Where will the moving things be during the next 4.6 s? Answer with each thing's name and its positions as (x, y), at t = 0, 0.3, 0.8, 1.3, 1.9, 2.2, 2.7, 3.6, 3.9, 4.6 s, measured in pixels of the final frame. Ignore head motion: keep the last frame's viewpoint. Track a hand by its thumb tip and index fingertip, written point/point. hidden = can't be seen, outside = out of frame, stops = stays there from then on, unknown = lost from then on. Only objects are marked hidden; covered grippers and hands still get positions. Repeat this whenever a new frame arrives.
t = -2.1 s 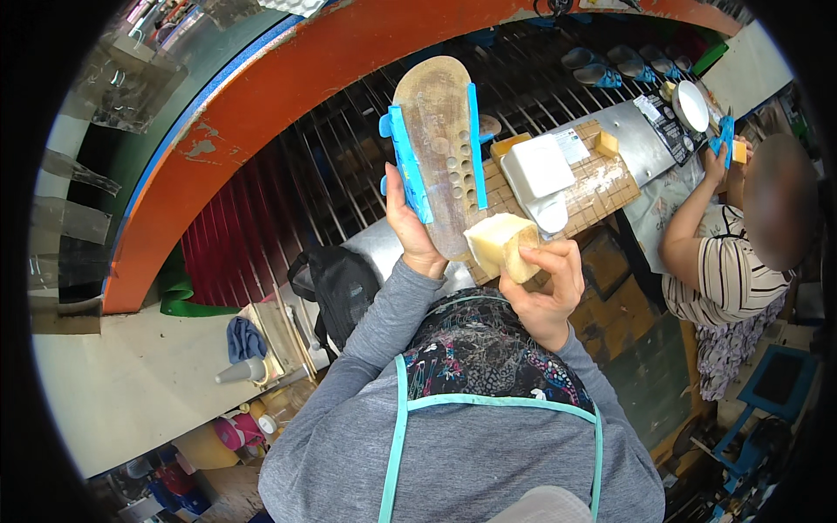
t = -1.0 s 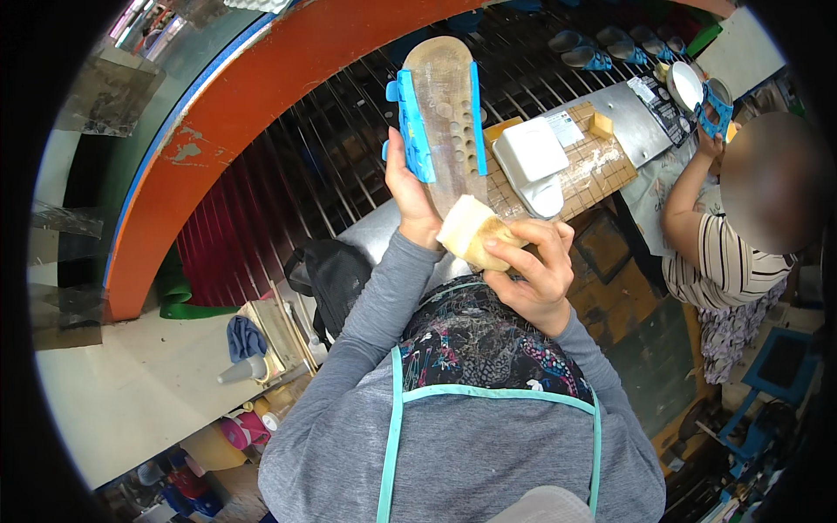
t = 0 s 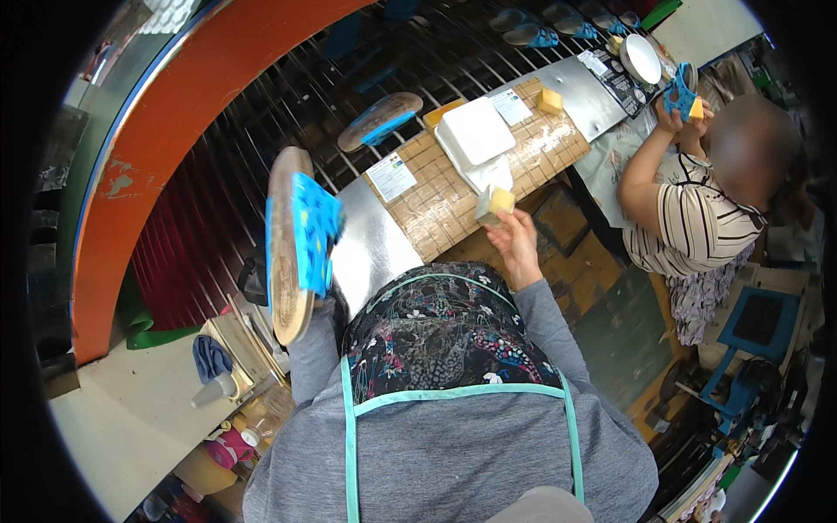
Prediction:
yellow sponge: (496, 204) (505, 205) (434, 222) (446, 172) (451, 164) (448, 175) (439, 203) (430, 252) (422, 243) (413, 234)
cork sandal with blue straps: (296, 245) (351, 212) (410, 175) (412, 206) (417, 207) (418, 202) (423, 172) (416, 160) (410, 157) (351, 153)
left hand: (265, 227)/(289, 183) (320, 183)/(355, 169) (369, 109)/(403, 117) (387, 125)/(411, 142) (397, 123)/(423, 147) (400, 116)/(424, 142) (399, 96)/(424, 119) (382, 85)/(410, 100) (375, 87)/(404, 98) (278, 123)/(312, 116)
right hand: (500, 211)/(509, 206) (509, 219)/(512, 198) (471, 247)/(441, 225) (478, 201)/(462, 175) (483, 191)/(467, 164) (481, 203)/(464, 177) (471, 227)/(454, 204) (461, 255)/(439, 243) (457, 252)/(432, 240) (446, 257)/(428, 233)

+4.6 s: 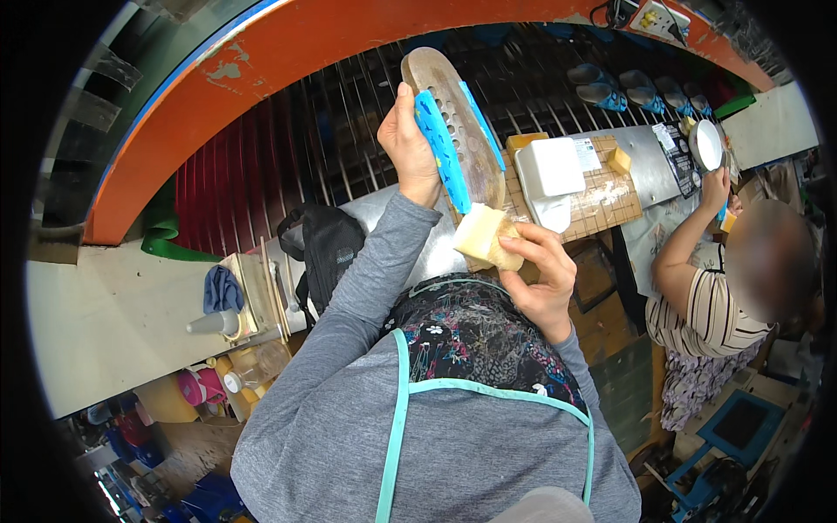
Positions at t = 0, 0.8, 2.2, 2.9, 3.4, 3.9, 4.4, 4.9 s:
yellow sponge: (488, 237) (531, 219) (510, 242) (498, 245) (508, 195) (506, 207) (514, 199) (594, 240)
cork sandal with blue straps: (455, 144) (443, 152) (447, 148) (479, 176) (478, 193) (478, 194) (474, 182) (476, 99)
left hand: (399, 89)/(429, 97) (380, 105)/(438, 90) (401, 96)/(438, 93) (447, 109)/(482, 125) (471, 130)/(486, 149) (471, 131)/(490, 148) (455, 120)/(469, 141) (468, 91)/(467, 96)
right hand: (509, 268)/(505, 240) (522, 243)/(547, 222) (520, 266)/(525, 244) (511, 266)/(513, 243) (516, 218)/(523, 191) (519, 225)/(522, 202) (529, 214)/(533, 195) (598, 260)/(584, 245)

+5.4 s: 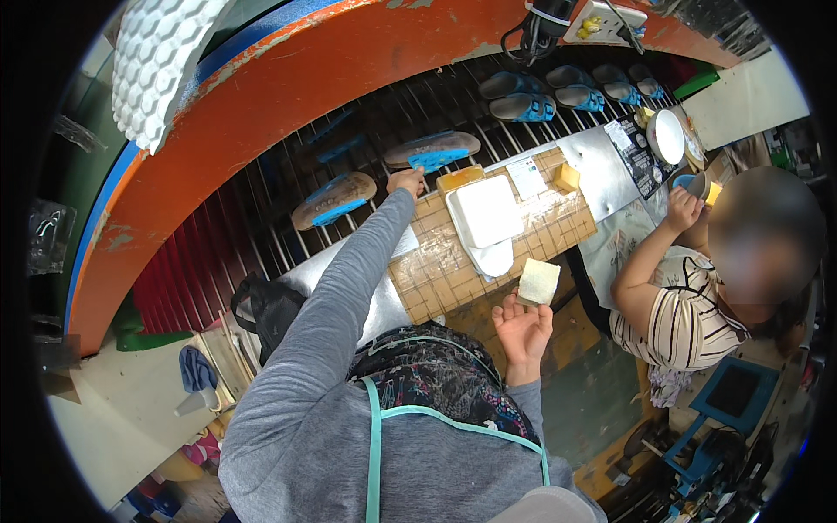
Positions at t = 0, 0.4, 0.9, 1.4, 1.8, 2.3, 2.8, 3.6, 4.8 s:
yellow sponge: (538, 281) (531, 282) (533, 298) (516, 316) (500, 290) (510, 277) (461, 332) (468, 342) (460, 357)
cork sandal with blue straps: (523, 107) (523, 107) (523, 107) (528, 113) (444, 155) (377, 267) (412, 370) (418, 404) (443, 384)
left hand: (422, 167)/(418, 172) (422, 175)/(420, 181) (479, 112)/(473, 113) (522, 116)/(513, 110) (402, 179)/(399, 177) (389, 278)/(376, 255) (365, 292)/(421, 278) (380, 321)/(428, 300) (405, 292)/(454, 284)
right hand: (543, 304)/(530, 289) (537, 305)/(521, 289) (537, 321)/(526, 299) (513, 329)/(535, 317) (497, 309)/(509, 295) (513, 291)/(519, 278) (478, 361)/(478, 353) (477, 368)/(491, 363) (476, 373)/(475, 375)

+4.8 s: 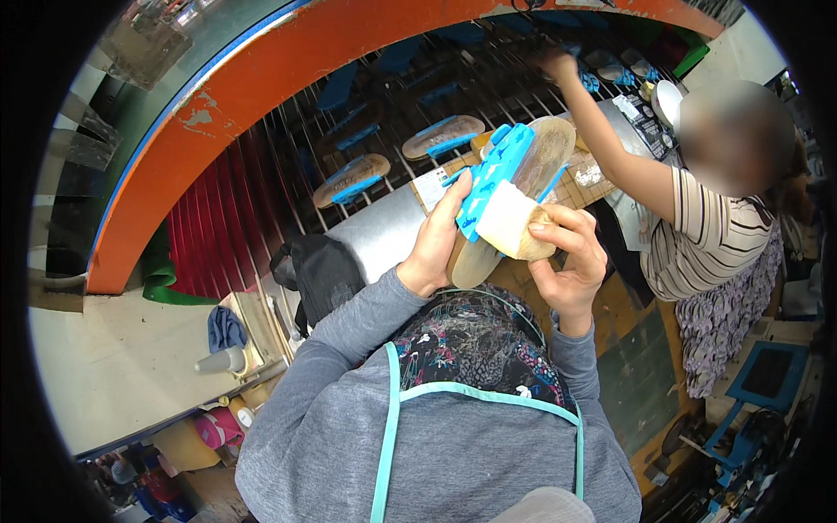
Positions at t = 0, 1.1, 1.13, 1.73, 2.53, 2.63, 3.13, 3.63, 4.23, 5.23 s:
yellow sponge: (514, 221) (466, 210) (467, 210) (453, 208) (457, 210) (468, 200) (463, 189) (469, 201) (515, 224) (507, 232)
cork sandal with blue straps: (507, 190) (427, 119) (425, 115) (417, 110) (414, 110) (417, 113) (420, 117) (452, 126) (465, 143) (459, 206)
left hand: (460, 171)/(500, 174) (380, 149)/(421, 120) (377, 151)/(417, 119) (369, 146)/(405, 115) (363, 143)/(403, 114) (364, 144)/(405, 116) (367, 138)/(411, 113) (400, 133)/(446, 120) (401, 135)/(440, 125) (443, 144)/(460, 162)
right hand: (530, 250)/(532, 226) (489, 245)/(491, 211) (485, 245)/(489, 210) (469, 236)/(477, 204) (462, 239)/(477, 208) (471, 231)/(489, 202) (473, 227)/(483, 196) (480, 238)/(483, 207) (530, 246)/(532, 225) (530, 254)/(532, 222)

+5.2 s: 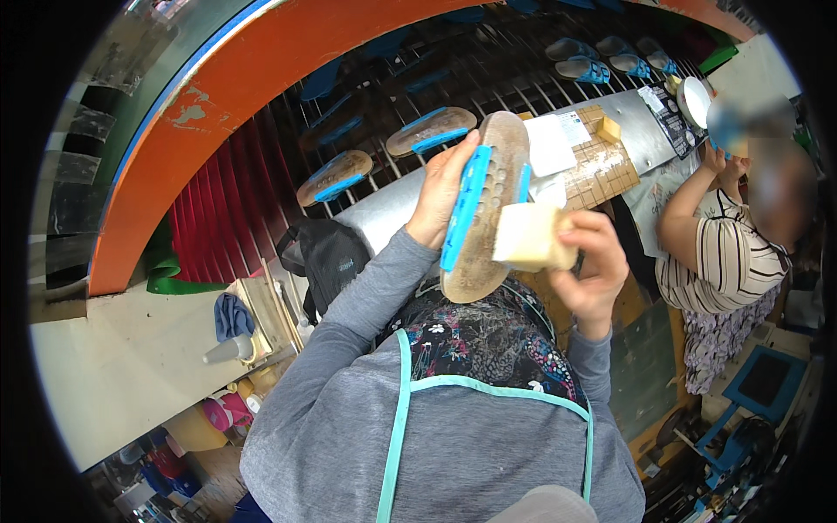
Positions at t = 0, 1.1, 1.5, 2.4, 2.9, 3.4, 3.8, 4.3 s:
yellow sponge: (532, 237) (531, 189) (521, 202) (502, 237) (498, 260) (490, 231) (508, 216) (528, 209)
cork sandal with blue straps: (484, 207) (490, 221) (492, 207) (509, 165) (503, 158) (459, 132) (446, 127) (433, 143)
left hand: (468, 135)/(486, 155) (489, 142)/(512, 161) (491, 123)/(509, 152) (506, 88)/(523, 114) (497, 81)/(515, 105) (410, 73)/(440, 92) (381, 83)/(419, 90) (360, 102)/(416, 85)
right hand: (553, 260)/(560, 230) (551, 221)/(552, 187) (542, 235)/(541, 205) (523, 267)/(521, 240) (526, 275)/(522, 252) (513, 258)/(509, 231) (519, 246)/(530, 218) (525, 233)/(550, 210)

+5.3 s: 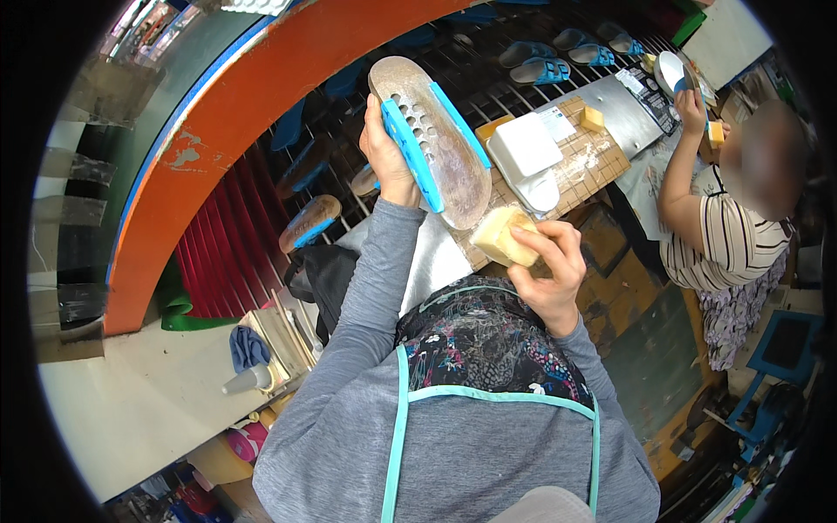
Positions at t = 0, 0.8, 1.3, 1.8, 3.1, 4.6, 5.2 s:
yellow sponge: (505, 237) (500, 241) (516, 193) (495, 248) (593, 207) (565, 201) (617, 260)
cork sandal with blue straps: (430, 141) (463, 156) (475, 180) (418, 153) (454, 114) stops
left hand: (367, 97)/(402, 91) (434, 94)/(461, 113) (460, 109)/(482, 130) (373, 107)/(413, 103) (446, 130)/(445, 135) (378, 138)/(366, 121) (657, 499)/(672, 488)
right hand: (515, 257)/(514, 225) (517, 260)/(515, 239) (530, 212)/(534, 180) (505, 264)/(501, 237) (594, 227)/(608, 208) (567, 220)/(584, 200) (609, 279)/(627, 262)

